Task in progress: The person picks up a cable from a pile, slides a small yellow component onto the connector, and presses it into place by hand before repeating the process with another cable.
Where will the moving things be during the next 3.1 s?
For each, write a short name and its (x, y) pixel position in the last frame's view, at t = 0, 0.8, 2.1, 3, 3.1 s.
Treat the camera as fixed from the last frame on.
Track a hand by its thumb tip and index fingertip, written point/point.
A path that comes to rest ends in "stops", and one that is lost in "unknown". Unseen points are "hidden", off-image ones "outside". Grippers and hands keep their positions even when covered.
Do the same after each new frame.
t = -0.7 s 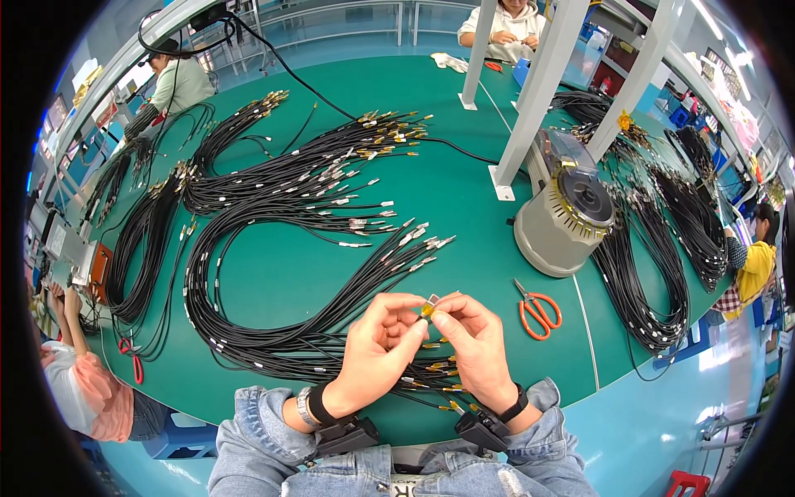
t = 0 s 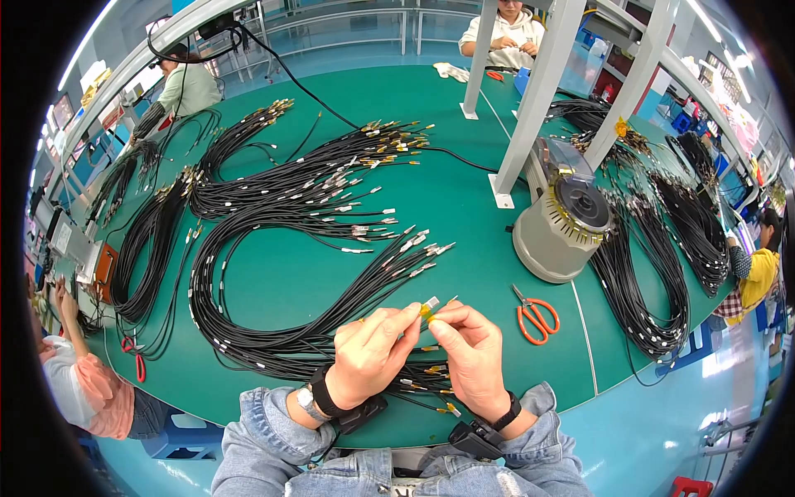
black cable with metal connector: (431, 304) (436, 313) (429, 321) (433, 310) (435, 310)
small yellow tape piece: (425, 312) (426, 320) (421, 329) (433, 320) (435, 320)
left hand: (413, 320)/(415, 302) (418, 324)/(417, 319) (414, 329)/(418, 351) (428, 322)/(432, 327) (429, 322)/(433, 326)
right hand: (436, 328)/(432, 323) (433, 328)/(432, 327) (427, 329)/(425, 328) (456, 303)/(442, 301) (455, 303)/(443, 301)

